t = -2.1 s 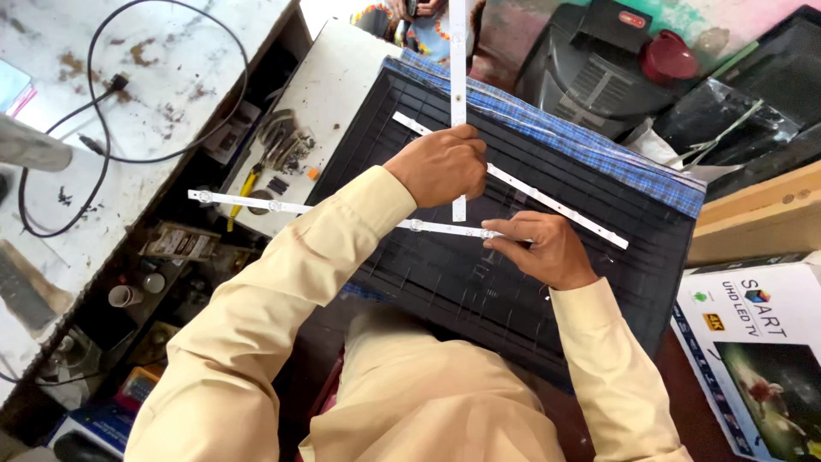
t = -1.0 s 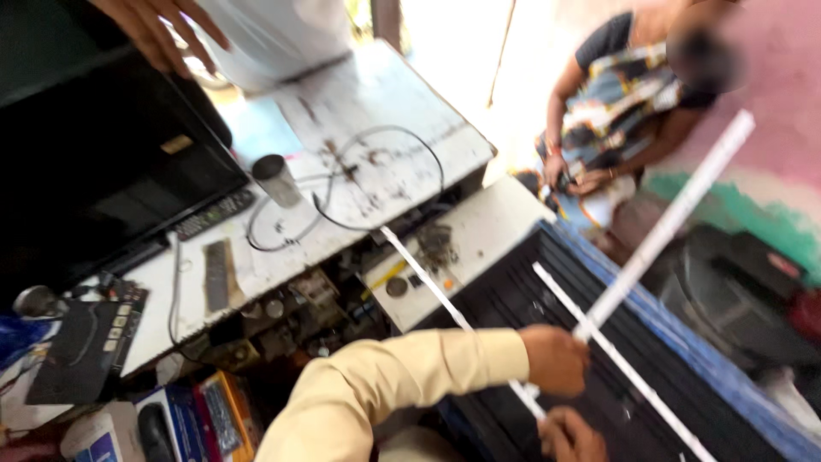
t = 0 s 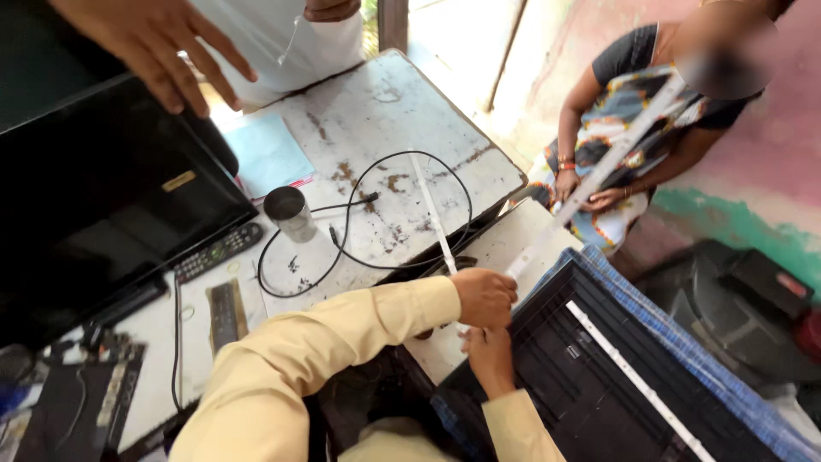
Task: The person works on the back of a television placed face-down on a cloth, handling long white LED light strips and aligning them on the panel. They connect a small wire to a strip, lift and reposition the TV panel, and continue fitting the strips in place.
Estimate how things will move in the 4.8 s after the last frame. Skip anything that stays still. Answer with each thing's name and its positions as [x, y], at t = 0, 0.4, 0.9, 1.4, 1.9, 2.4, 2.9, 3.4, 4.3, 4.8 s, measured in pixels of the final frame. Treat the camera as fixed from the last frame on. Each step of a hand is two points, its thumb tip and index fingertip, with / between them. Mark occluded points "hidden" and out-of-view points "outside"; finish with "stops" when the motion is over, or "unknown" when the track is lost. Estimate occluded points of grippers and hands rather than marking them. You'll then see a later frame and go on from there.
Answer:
wide white LED strip: [590, 186] [545, 189] [590, 230] [583, 291] [559, 272] [565, 264] [565, 261] stops
narrow white LED strip: [445, 250] [416, 222] [416, 231] [415, 240] [415, 233] [416, 231] [417, 229] [418, 236] [435, 310] [417, 220]
left hand: [487, 322]/[487, 318] [453, 297]/[445, 298] [469, 311]/[465, 315] [416, 311]/[424, 306] [423, 303]/[429, 299] [431, 304]/[433, 297] [431, 305]/[434, 298] [431, 297]/[438, 302] [433, 304]/[441, 300] [425, 301]/[435, 300]
right hand: [474, 317]/[463, 316] [446, 315]/[449, 302] [518, 283]/[509, 280] [514, 299]/[509, 299] [502, 279]/[497, 280] [502, 275]/[499, 276] [504, 273]/[500, 274] [504, 271]/[500, 271] [482, 280]/[490, 262] [504, 267]/[499, 269]

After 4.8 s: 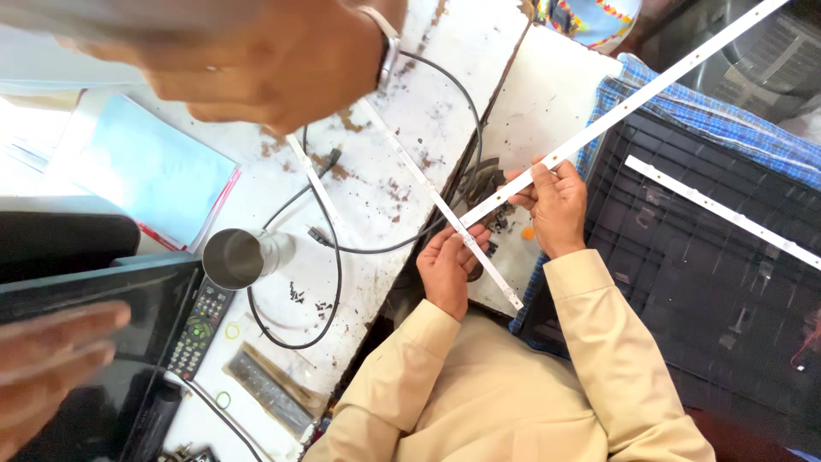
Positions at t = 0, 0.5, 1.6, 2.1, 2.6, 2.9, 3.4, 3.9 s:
wide white LED strip: [618, 113] [650, 102] [660, 151] [818, 204] [801, 307] outside [687, 308] [666, 300]
narrow white LED strip: [413, 167] [409, 166] [517, 251] [480, 254] [732, 345] [732, 345] hidden hidden
left hand: [456, 234]/[465, 225] [459, 232]/[466, 225] [558, 292]/[548, 276] [421, 161]/[421, 159] [551, 278]/[551, 274] [684, 356]/[682, 337] [678, 299]/[676, 294] [652, 295]/[648, 287]
right hand: [540, 160]/[532, 161] [558, 160]/[550, 157] [661, 267]/[643, 255] [731, 286]/[717, 272] [793, 403]/[770, 386] outside/[815, 405] [797, 419]/[771, 388] outside/[817, 361]

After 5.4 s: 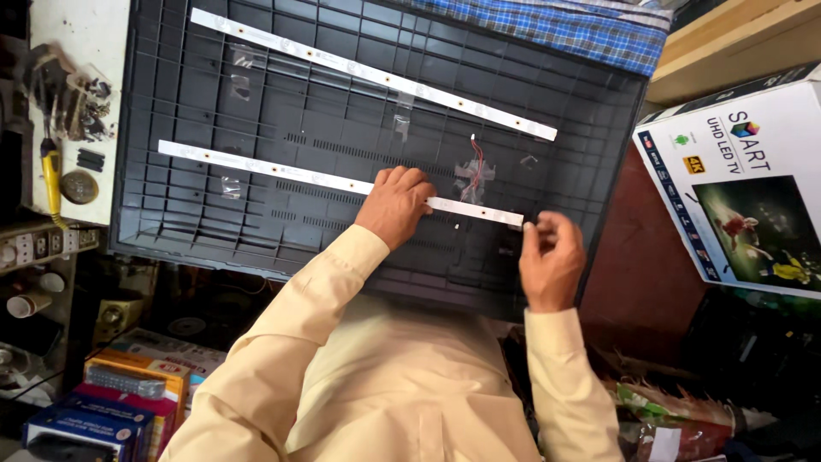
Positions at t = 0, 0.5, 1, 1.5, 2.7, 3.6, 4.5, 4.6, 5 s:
wide white LED strip: [340, 184] [337, 181] [334, 182] [336, 181] [318, 187] [307, 202] [307, 201] [309, 201] [332, 214]
left hand: [429, 210]/[432, 196] [428, 208]/[432, 194] [342, 201]/[337, 177] [423, 209]/[423, 202] [398, 217]/[397, 211] [402, 242]/[409, 232] [397, 235]/[417, 221] stops
right hand: [526, 226]/[537, 217] [453, 234]/[459, 234] [453, 231]/[460, 230] [464, 226]/[464, 231] [507, 236]/[504, 229] [461, 168]/[469, 167] [456, 175]/[462, 166] [457, 173]/[462, 169] [459, 169]/[459, 158]

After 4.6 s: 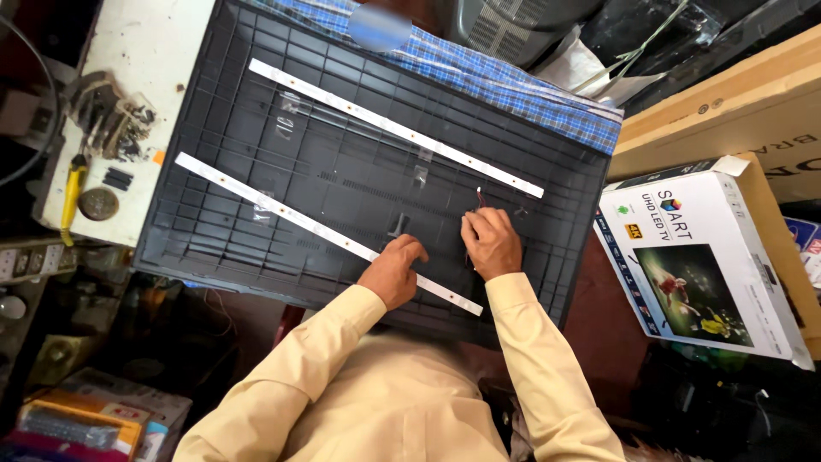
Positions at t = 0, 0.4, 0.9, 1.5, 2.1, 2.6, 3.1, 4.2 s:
wide white LED strip: [330, 234] [353, 246] [338, 233] [354, 243] [329, 232] [325, 231] [324, 231] [318, 226]
left hand: [406, 271]/[425, 258] [409, 270]/[430, 257] [445, 269]/[431, 236] [436, 265]/[425, 234] [442, 275]/[431, 240] [441, 275]/[429, 236] [433, 276]/[429, 234] [451, 236]/[465, 242]
right hand: [463, 218]/[467, 215] [462, 216]/[463, 206] [461, 216]/[458, 207] [472, 210]/[465, 213] [489, 214]/[470, 212] [508, 229]/[497, 227] [500, 256]/[494, 253] [503, 240]/[501, 243]

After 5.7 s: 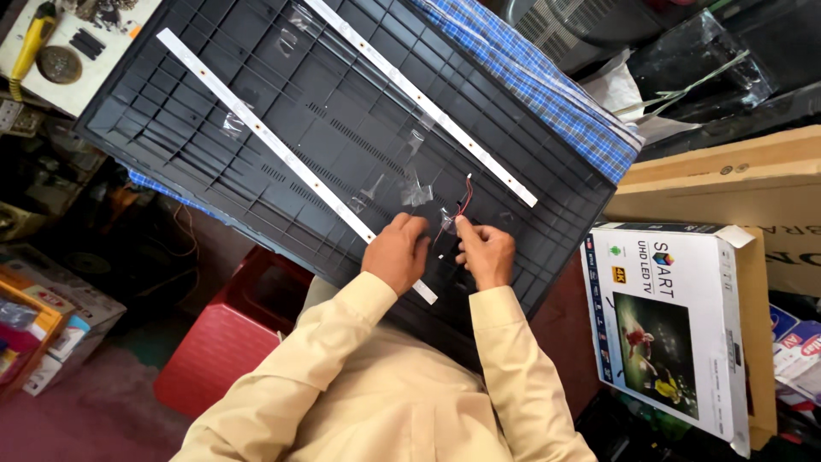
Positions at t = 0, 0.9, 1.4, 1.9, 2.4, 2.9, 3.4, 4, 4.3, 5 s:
wide white LED strip: [298, 167] [298, 167] [298, 167] [298, 167] [298, 167] [308, 174] [321, 182] [321, 182] [321, 182] [327, 199]
wide white LED strip: [421, 99] [421, 99] [421, 99] [421, 99] [421, 99] [421, 99] [421, 99] [421, 99] [421, 99] [408, 82]
small red and black wire: [457, 216] [457, 215] [449, 225] [458, 218] [468, 222] [463, 221] [467, 198] [472, 195] [469, 205] [455, 217]
clear tape piece: [446, 221] [472, 203] [438, 175] stops
left hand: [426, 242]/[421, 232] [441, 252]/[430, 247] [445, 250]/[433, 250] [464, 246]/[453, 252] [456, 254]/[447, 253] [406, 262]/[412, 247] [443, 175]/[454, 172] [467, 164]/[478, 153] [466, 177]/[480, 153] [355, 234]/[368, 208]
right hand: [460, 217]/[460, 233] [486, 205]/[482, 208] [438, 175]/[449, 192] [481, 223]/[468, 237] [478, 229]/[471, 230] [481, 252]/[472, 241] [497, 204]/[486, 195] [504, 206]/[494, 200] [502, 215]/[494, 214] [480, 157]/[492, 141]

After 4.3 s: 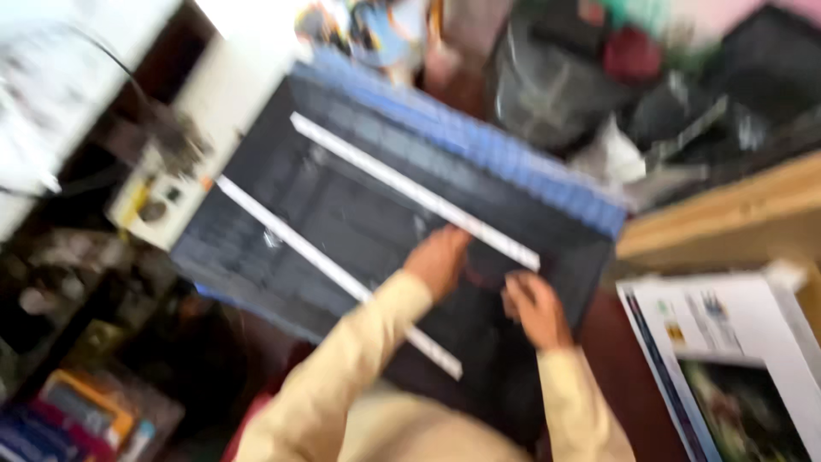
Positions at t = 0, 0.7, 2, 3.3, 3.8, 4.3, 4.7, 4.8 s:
wide white LED strip: [340, 276] [345, 286] [341, 286] [337, 249] [298, 247] [220, 205] [176, 210] [146, 184]
wide white LED strip: [417, 193] [402, 185] [386, 179] [346, 195] [307, 237] [232, 190] [195, 197] [170, 175]
small red and black wire: [475, 276] [464, 288] [464, 288] [464, 288] [464, 288] hidden hidden hidden
left hand: [466, 252]/[475, 230] [377, 314]/[386, 290] [381, 296]/[385, 288] [415, 293]/[405, 269] [366, 269]/[367, 258] [289, 208]/[290, 196] [209, 168]/[218, 156] [183, 144]/[189, 133]
right hand: [511, 282]/[504, 282] [480, 233]/[488, 218] [452, 210]/[457, 198] [433, 234]/[436, 225] [380, 273]/[380, 256] [336, 256]/[341, 213] [297, 276]/[295, 266] [283, 251]/[280, 254]

